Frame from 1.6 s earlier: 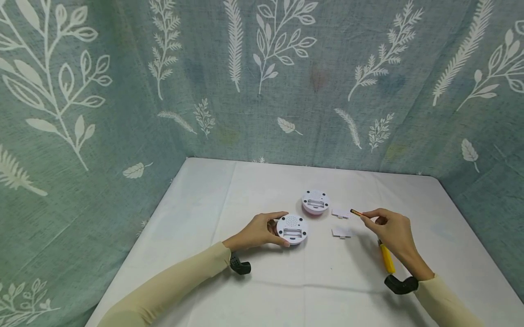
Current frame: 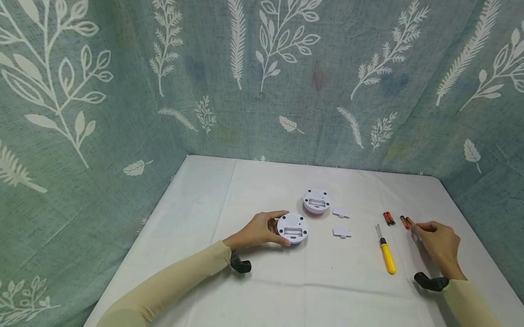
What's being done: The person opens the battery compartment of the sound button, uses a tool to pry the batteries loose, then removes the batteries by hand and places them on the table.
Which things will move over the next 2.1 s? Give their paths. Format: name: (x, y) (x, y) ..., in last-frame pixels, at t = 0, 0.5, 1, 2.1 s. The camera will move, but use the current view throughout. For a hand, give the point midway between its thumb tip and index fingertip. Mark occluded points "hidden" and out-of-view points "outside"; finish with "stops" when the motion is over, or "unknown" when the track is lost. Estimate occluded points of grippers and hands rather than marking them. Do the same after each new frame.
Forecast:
round white sound button: (292, 228) (292, 228) (292, 227) (284, 204)
right hand: (405, 227) (404, 228) (391, 217) (369, 214)

